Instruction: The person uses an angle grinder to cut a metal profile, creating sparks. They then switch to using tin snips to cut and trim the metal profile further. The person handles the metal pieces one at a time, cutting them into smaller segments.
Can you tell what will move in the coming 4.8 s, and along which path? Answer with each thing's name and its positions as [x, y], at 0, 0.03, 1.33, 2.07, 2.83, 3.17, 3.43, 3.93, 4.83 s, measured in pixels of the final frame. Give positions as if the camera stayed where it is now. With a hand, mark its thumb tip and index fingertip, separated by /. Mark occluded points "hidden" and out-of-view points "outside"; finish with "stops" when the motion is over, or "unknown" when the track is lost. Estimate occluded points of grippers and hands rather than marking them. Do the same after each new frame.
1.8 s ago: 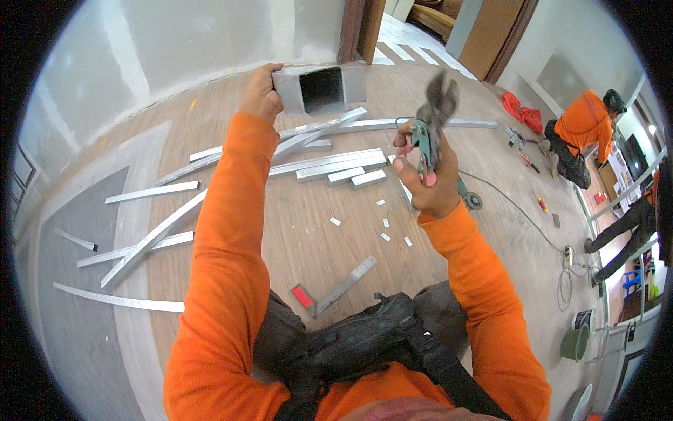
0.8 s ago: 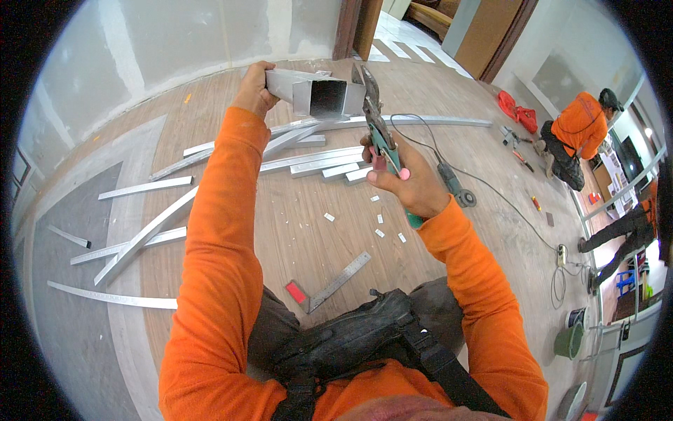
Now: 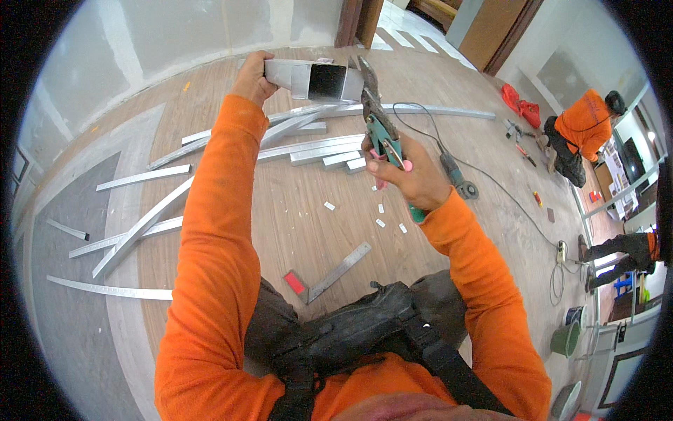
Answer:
square metal tube with cut end tabs: [294, 77] [293, 77] [296, 89] [296, 91] [300, 100] [268, 82] [258, 82] [284, 71] [309, 70]
tin snips with green and pink handles: [380, 128] [379, 128] [373, 143] [372, 139] [367, 144] [406, 133] [382, 138] [375, 127] [401, 113]
left hand: [271, 52]/[270, 55] [272, 52]/[270, 54] [276, 65]/[274, 69] [283, 67]/[281, 72] [293, 73]/[296, 77] [242, 59]/[254, 58] [221, 67]/[241, 62] [241, 58]/[265, 47] [266, 51]/[288, 43]
right hand: [367, 167]/[367, 152] [366, 168]/[366, 155] [364, 186]/[362, 164] [357, 179]/[365, 165] [352, 180]/[358, 162] [386, 150]/[384, 139] [365, 173]/[369, 149] [354, 164]/[357, 137] [371, 133]/[374, 132]

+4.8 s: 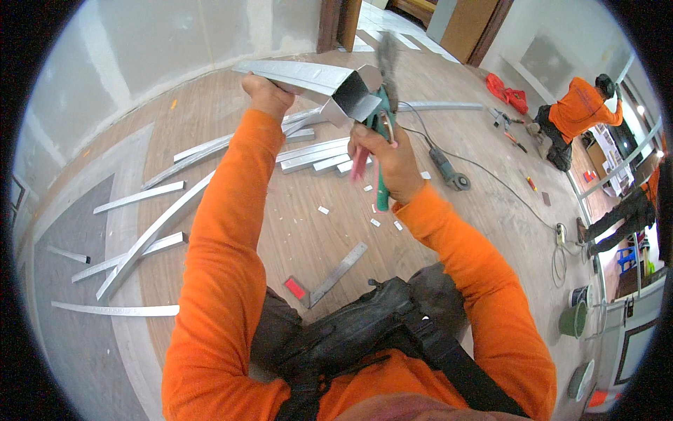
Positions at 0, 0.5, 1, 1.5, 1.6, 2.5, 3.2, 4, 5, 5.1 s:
square metal tube with cut end tabs: [292, 77] [248, 75] [280, 82] [307, 91] [307, 91] [282, 89] [291, 89] [293, 103] [224, 59] [226, 57]
tin snips with green and pink handles: [383, 111] [387, 126] [373, 132] [375, 132] [372, 131] [406, 94] [373, 110] [361, 137] [364, 128] [365, 125]
left hand: [249, 63]/[270, 53] [221, 52]/[228, 55] [260, 52]/[263, 59] [296, 62]/[300, 68] [294, 65]/[298, 70] [276, 65]/[277, 69] [276, 67]/[277, 71] [297, 80]/[299, 84] [185, 50]/[196, 48] [186, 47]/[198, 43]
right hand: [355, 132]/[358, 131] [370, 160]/[376, 132] [358, 172]/[360, 136] [356, 173]/[356, 136] [354, 172]/[354, 136] [396, 121]/[418, 89] [387, 132]/[394, 94] [366, 179]/[357, 142] [349, 156]/[352, 145] [348, 153]/[352, 142]

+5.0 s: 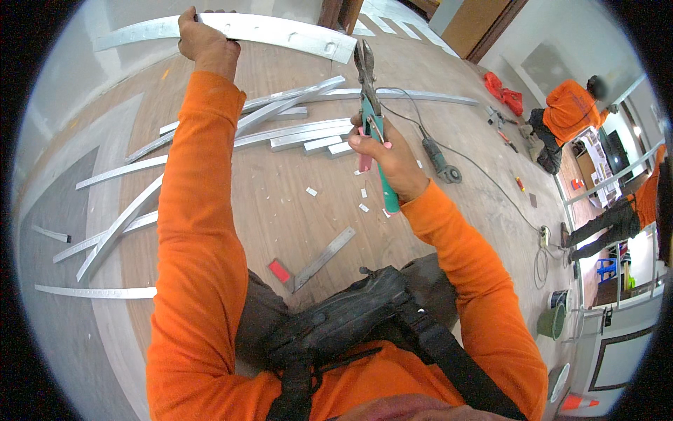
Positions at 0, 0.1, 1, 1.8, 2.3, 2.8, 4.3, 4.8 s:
square metal tube with cut end tabs: [226, 27] [229, 25] [213, 6] [251, 32] [253, 34] [240, 44] [276, 43] [247, 36]
tin snips with green and pink handles: [370, 111] [372, 107] [387, 108] [398, 105] [392, 102] [420, 101] [423, 112] [406, 114]
left hand: [186, 15]/[198, 13] [188, 11]/[201, 9] outside [218, 2]/[216, 12] [220, 3]/[220, 11] [233, 11]/[226, 16] [253, 62]/[257, 40] [244, 42]/[254, 41]
right hand: [352, 138]/[355, 127] [352, 134]/[355, 123] [364, 131]/[374, 114] [371, 130]/[398, 105] [369, 123]/[399, 105] [394, 117]/[405, 112] [400, 130]/[415, 113] [388, 137]/[396, 121]

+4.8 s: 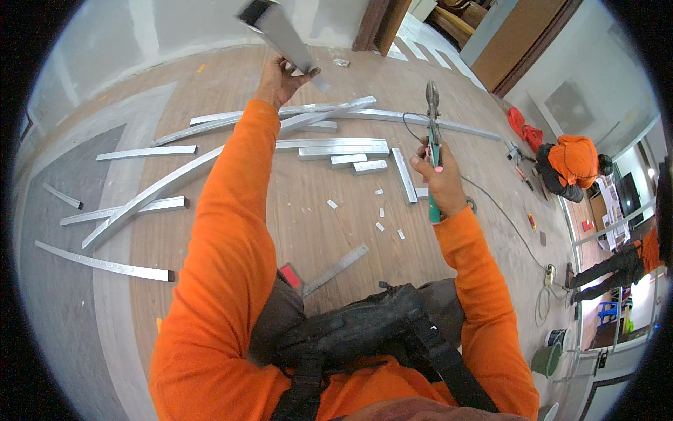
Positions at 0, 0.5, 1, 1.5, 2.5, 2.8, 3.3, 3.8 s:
square metal tube with cut end tabs: [291, 44] [268, 65] [272, 61] [270, 61] [266, 40] [269, 40] [266, 54] [256, 48]
tin snips with green and pink handles: [433, 141] [398, 159] [385, 177] [374, 181] [374, 181] [374, 182] [376, 182] [394, 166]
left hand: [288, 50]/[296, 51] [222, 47]/[258, 41] [220, 24]/[252, 21] [214, 24]/[250, 19] [227, 24]/[269, 17] [227, 22]/[268, 14] [215, 27]/[248, 20] [234, 25]/[254, 33]
right hand: [414, 161]/[423, 147] [388, 190]/[394, 171] [379, 202]/[381, 188] [371, 207]/[367, 191] [366, 204]/[370, 197] [368, 207]/[370, 197] [368, 205]/[371, 191] [384, 180]/[381, 178]

